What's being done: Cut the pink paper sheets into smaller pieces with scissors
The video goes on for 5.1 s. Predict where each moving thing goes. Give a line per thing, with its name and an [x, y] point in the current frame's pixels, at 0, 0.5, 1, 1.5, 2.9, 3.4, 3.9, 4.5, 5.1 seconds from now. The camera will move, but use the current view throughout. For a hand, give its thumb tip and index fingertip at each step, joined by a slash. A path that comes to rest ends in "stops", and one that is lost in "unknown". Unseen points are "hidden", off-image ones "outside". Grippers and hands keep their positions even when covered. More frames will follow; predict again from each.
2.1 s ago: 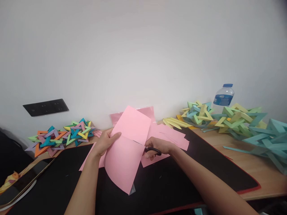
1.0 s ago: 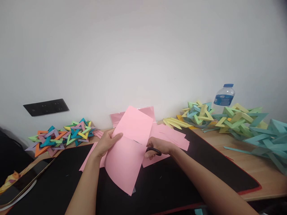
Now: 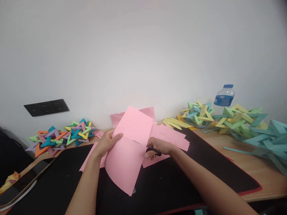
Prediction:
creased pink paper sheet: [130, 143] [131, 143] [131, 144] [130, 143] [121, 123] [125, 130] [128, 151] [138, 157] [124, 138]
black-handled scissors: [148, 148] [149, 148] [149, 148] [148, 148] [153, 138] [158, 127] [157, 127] [158, 126] [156, 131]
left hand: [125, 134]/[123, 137] [125, 134]/[123, 139] [125, 135]/[122, 139] [125, 134]/[122, 139] [107, 122]/[110, 120] [117, 141]/[116, 134] [111, 132]/[120, 133] [134, 148]/[132, 153] [116, 134]/[116, 140]
right hand: [146, 159]/[146, 158] [146, 160]/[148, 158] [146, 160]/[149, 157] [146, 159]/[149, 157] [144, 139]/[145, 136] [151, 127]/[153, 125] [150, 128]/[151, 127] [151, 127]/[153, 125] [151, 136]/[150, 135]

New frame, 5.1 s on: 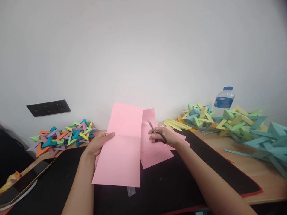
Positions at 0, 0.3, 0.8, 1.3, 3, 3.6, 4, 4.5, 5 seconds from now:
creased pink paper sheet: [124, 139] [124, 141] [123, 142] [125, 144] [133, 138] [132, 138] [130, 140] [123, 139] [125, 145]
black-handled scissors: [156, 133] [155, 145] [155, 147] [155, 148] [152, 135] [153, 134] [154, 133] [157, 144] [156, 147]
left hand: [116, 135]/[116, 141] [117, 135]/[117, 141] [116, 136]/[117, 142] [120, 138]/[120, 143] [124, 130]/[126, 134] [128, 137]/[124, 141] [126, 136]/[122, 140] [120, 136]/[119, 133] [124, 140]/[124, 138]
right hand: [151, 137]/[150, 136] [154, 156]/[150, 153] [153, 157]/[151, 155] [155, 160]/[149, 156] [147, 133]/[146, 130] [148, 132]/[148, 129] [148, 132]/[150, 127] [158, 155]/[148, 148] [154, 158]/[146, 152]

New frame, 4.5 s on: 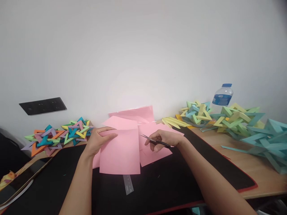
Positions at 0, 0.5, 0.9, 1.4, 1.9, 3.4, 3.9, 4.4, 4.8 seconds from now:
creased pink paper sheet: [120, 137] [122, 143] [124, 140] [128, 149] [139, 121] [115, 123] [109, 136] [127, 148] [126, 137]
black-handled scissors: [155, 142] [154, 145] [153, 143] [151, 131] [164, 124] [146, 137] [147, 136] [149, 139] [147, 137]
left hand: [117, 134]/[116, 131] [121, 139]/[121, 136] [120, 138]/[120, 132] [123, 148]/[127, 140] [130, 138]/[132, 133] [112, 129]/[109, 117] unknown
right hand: [156, 153]/[146, 146] [153, 156]/[144, 150] [151, 153]/[144, 149] [143, 132]/[147, 134] [155, 121]/[161, 123] [140, 143]/[138, 140] [142, 141]/[138, 137] [142, 147]/[146, 145] [140, 143]/[140, 140]

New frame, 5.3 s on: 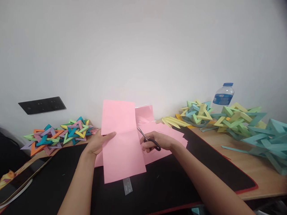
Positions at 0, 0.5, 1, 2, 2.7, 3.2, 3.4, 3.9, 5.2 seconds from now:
creased pink paper sheet: [121, 136] [120, 142] [121, 144] [121, 146] stops
black-handled scissors: [148, 139] [153, 144] [151, 146] stops
left hand: [117, 132]/[115, 127] [117, 139]/[116, 136] [119, 140]/[118, 137] [120, 139]/[119, 137] [120, 139]/[118, 136] stops
right hand: [143, 147]/[141, 146] [151, 153]/[144, 150] [150, 157]/[143, 154] [151, 160]/[144, 156] stops

